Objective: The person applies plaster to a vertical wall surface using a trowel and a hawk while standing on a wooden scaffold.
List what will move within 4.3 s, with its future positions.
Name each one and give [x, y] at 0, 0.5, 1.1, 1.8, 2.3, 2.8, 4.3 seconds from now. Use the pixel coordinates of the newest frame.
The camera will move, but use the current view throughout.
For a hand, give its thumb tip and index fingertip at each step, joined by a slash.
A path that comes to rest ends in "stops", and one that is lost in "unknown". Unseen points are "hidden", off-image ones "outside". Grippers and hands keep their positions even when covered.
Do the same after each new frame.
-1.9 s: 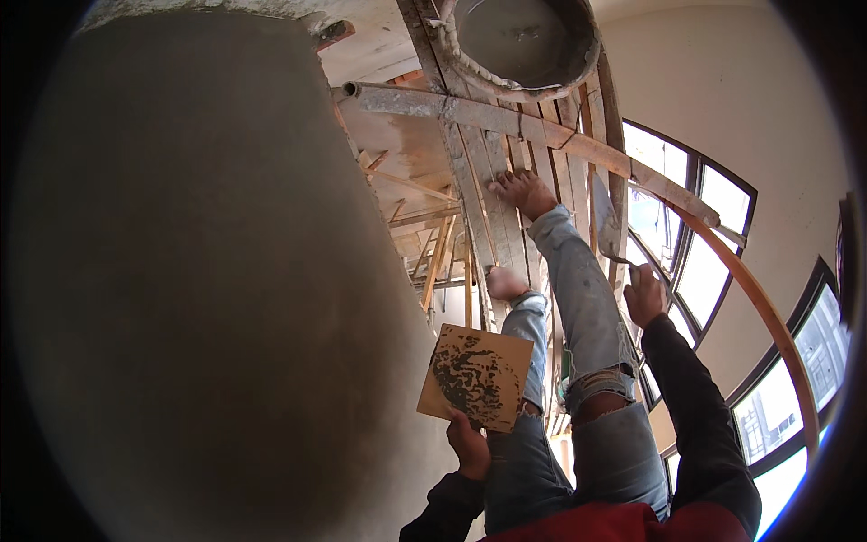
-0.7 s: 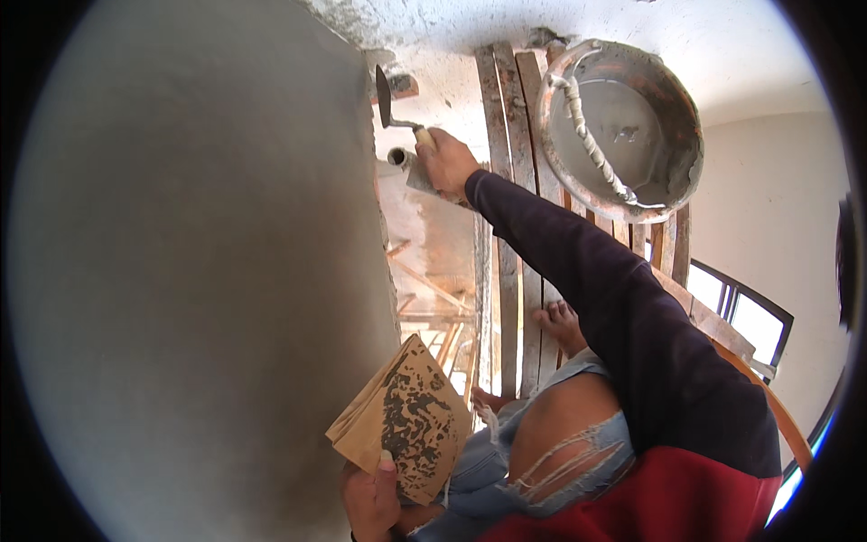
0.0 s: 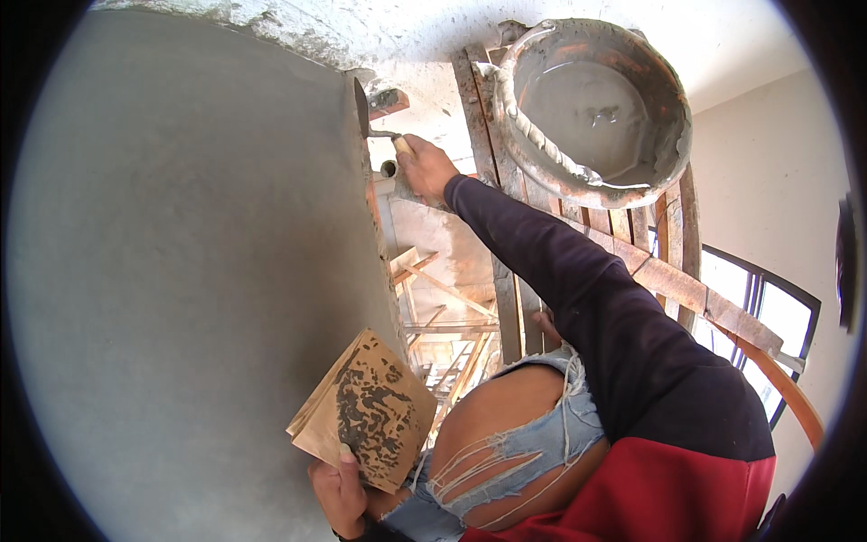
pointed steel trowel with wooden handle: [364, 122] [359, 120] [361, 126] [346, 122] [350, 120] [356, 118] [356, 140]
right hand: [400, 155]/[400, 156] [394, 150]/[395, 147] [387, 155]/[396, 159] [377, 156]/[388, 147] [377, 157]/[388, 152] [382, 157]/[387, 156] [382, 178]/[389, 180]

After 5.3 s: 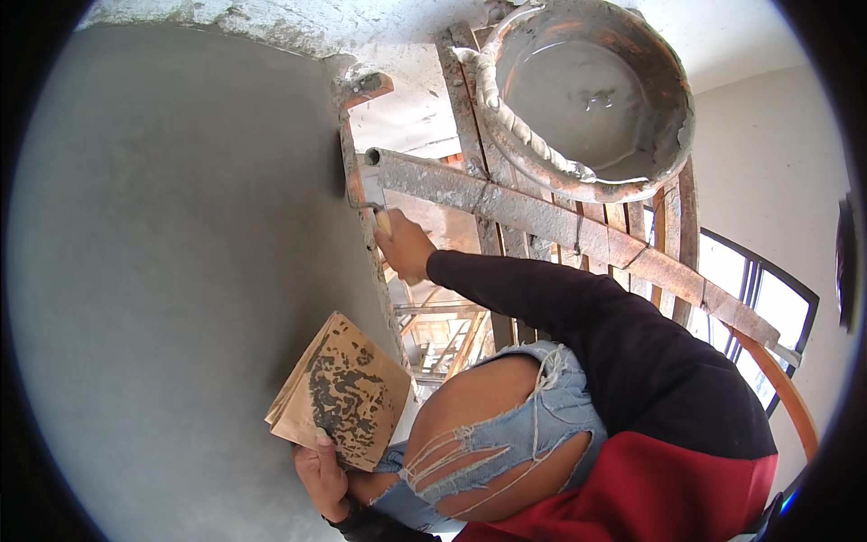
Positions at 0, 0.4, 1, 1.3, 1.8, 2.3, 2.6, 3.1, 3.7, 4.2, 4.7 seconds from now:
pointed steel trowel with wooden handle: [349, 192] [338, 173] [354, 208] [343, 198] [346, 208] [354, 224] [364, 257] [367, 247] [373, 241] [386, 232] [402, 235]
folded brown paper stained with plaster: [343, 392] [343, 392] [341, 391] [341, 395] [339, 393] [340, 391] [339, 393] [340, 397] [338, 400] [329, 420] [291, 480]
left hand: [321, 435]/[334, 433] [320, 436]/[335, 439] [320, 435]/[330, 426] [321, 438]/[333, 428] [320, 438]/[331, 429] [322, 439]/[332, 430] [321, 438]/[332, 429] [323, 440]/[335, 434] [324, 447]/[334, 441] [320, 474]/[318, 463] [298, 531]/[302, 526]
right hand: [378, 229]/[386, 224] [369, 207]/[381, 209] [384, 243]/[393, 245] [376, 236]/[386, 239] [379, 247]/[390, 250] [386, 264]/[397, 268] [394, 293]/[404, 293] [394, 285]/[404, 283] [398, 282]/[409, 288] [409, 269]/[417, 275] [423, 273]/[429, 279]

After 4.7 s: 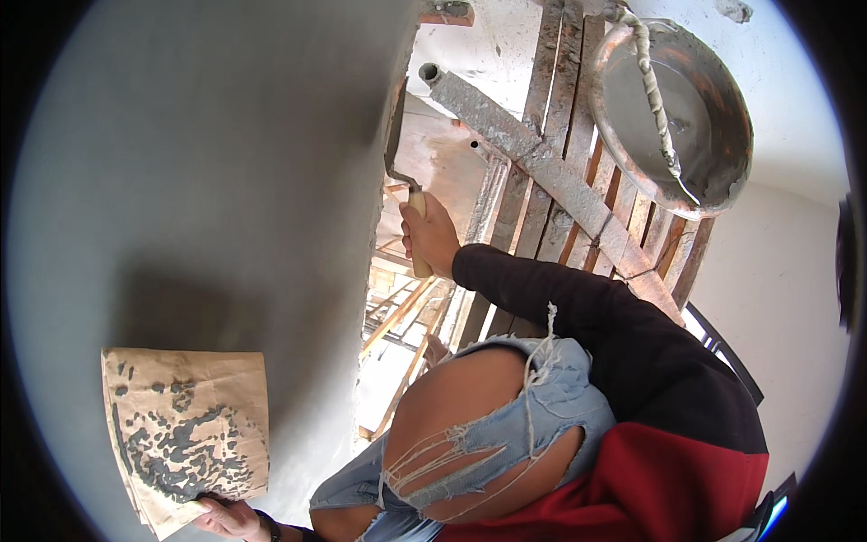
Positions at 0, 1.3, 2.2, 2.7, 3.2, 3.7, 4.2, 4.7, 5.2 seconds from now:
pointed steel trowel with wooden handle: [392, 153] [393, 156] [389, 160] [387, 175] [382, 226] [382, 198] [382, 240] [384, 216] [391, 219]
folded brown paper stained with plaster: [187, 431] [201, 445] [195, 437] [193, 435] [194, 431] stops
left hand: [194, 499]/[198, 491] [211, 495]/[205, 482] [225, 491]/[210, 495] [226, 485]/[211, 497] [226, 487]/[210, 496] [230, 481]/[211, 495] [229, 482]/[210, 495] [230, 486]/[209, 496] [229, 477]/[213, 491]
right hand: [401, 208]/[406, 217] [414, 187]/[409, 216] [409, 192]/[403, 222] [407, 208]/[400, 235] [398, 260]/[397, 283] [400, 233]/[395, 260] [399, 274]/[399, 297] [398, 252]/[396, 278] [407, 252]/[403, 280]

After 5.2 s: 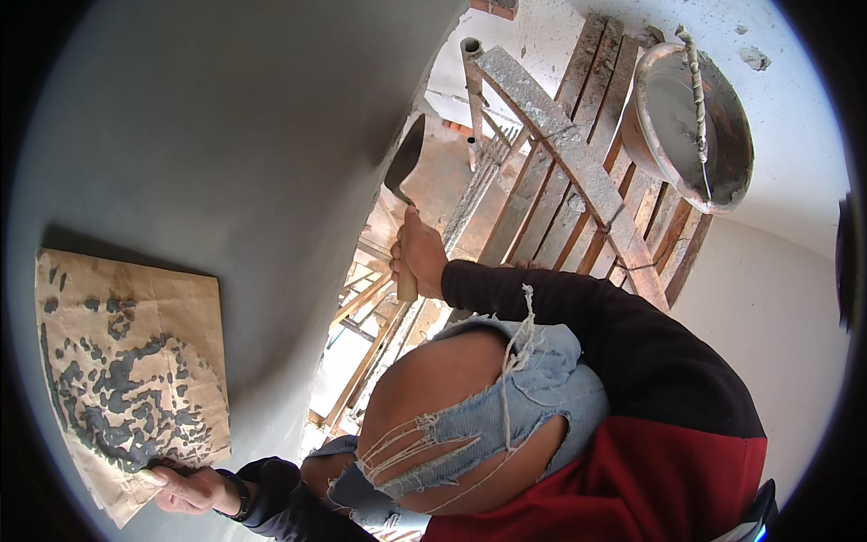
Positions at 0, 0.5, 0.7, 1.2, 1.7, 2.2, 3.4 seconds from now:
pointed steel trowel with wooden handle: [400, 172] [396, 186] [393, 176] [390, 182] [386, 199] [431, 167] [402, 200]
folded brown paper stained with plaster: [131, 374] [132, 376] [131, 373] [133, 370] [135, 363] [145, 378] [143, 398]
left hand: [161, 446]/[140, 462] [162, 446]/[142, 463] [158, 447]/[141, 467] [158, 447]/[142, 464] [163, 466]/[142, 464] [178, 458]/[163, 466] [168, 472]/[162, 454]
right hand: [409, 211]/[398, 241] [409, 219]/[402, 251] [407, 212]/[399, 245] [403, 214]/[396, 245] [401, 230]/[397, 260] [434, 210]/[439, 231] [401, 244]/[409, 253]

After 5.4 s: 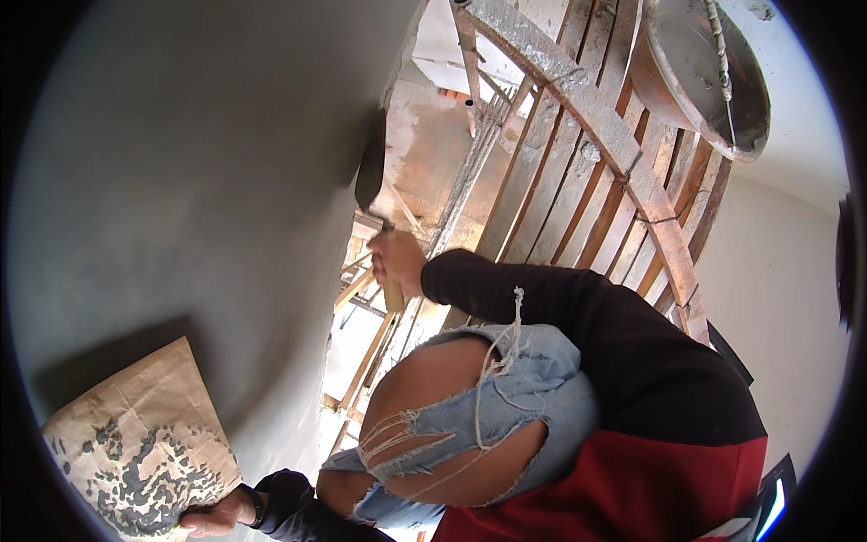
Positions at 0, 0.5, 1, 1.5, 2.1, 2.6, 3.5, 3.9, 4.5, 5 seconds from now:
pointed steel trowel with wooden handle: [368, 187] [380, 155] [378, 176] [386, 162] [400, 96] [446, 136] [571, 201] [505, 193] [546, 166] [523, 174]
folded brown paper stained with plaster: [146, 444] [145, 439] [145, 437] [135, 434] [135, 430] [173, 431] [370, 370] [374, 354] [380, 347] [381, 342]
left hand: [178, 517]/[182, 490] [181, 521]/[165, 489] [180, 517]/[165, 484] [170, 506]/[172, 485] [174, 471]/[159, 497] [200, 499]/[173, 490] [354, 387]/[358, 383] [362, 370]/[366, 365] [365, 355]/[374, 354] [368, 354]/[378, 354]
right hand: [368, 246]/[375, 251] [373, 218]/[382, 224] [380, 226]/[389, 232] [384, 214]/[391, 221] [394, 160]/[401, 169] [470, 179]/[475, 185] [595, 264]/[595, 263] [570, 209]/[555, 190] [666, 197]/[626, 154] [596, 181]/[588, 165]

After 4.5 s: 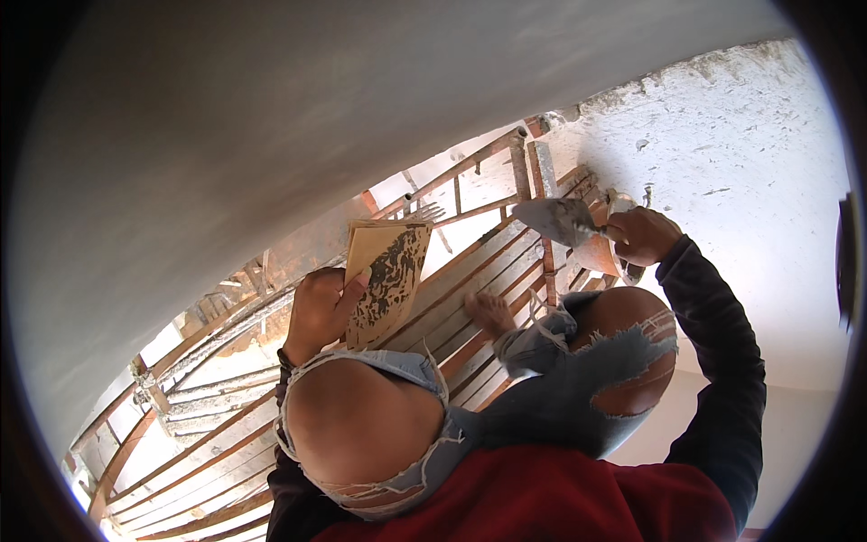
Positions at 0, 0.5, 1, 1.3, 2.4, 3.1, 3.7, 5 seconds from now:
pointed steel trowel with wooden handle: [569, 224] [526, 234] [514, 207] [484, 193] [449, 161] [456, 155] [454, 153] [447, 164]
folded brown paper stained with plaster: [385, 278] [373, 280] [366, 273] [353, 304] [396, 349] [402, 350] stops
left hand: [367, 276]/[355, 288] [354, 282]/[348, 294] [350, 289]/[344, 305] [337, 328]/[340, 345] [381, 388]/[387, 373] [384, 386]/[399, 374] stops
right hand: [621, 248]/[608, 231] [570, 251]/[565, 244] [559, 222]/[552, 213] [526, 206]/[517, 198] [477, 177]/[484, 169] [480, 174]/[486, 166] [483, 172]/[491, 166] [474, 184]/[486, 178]

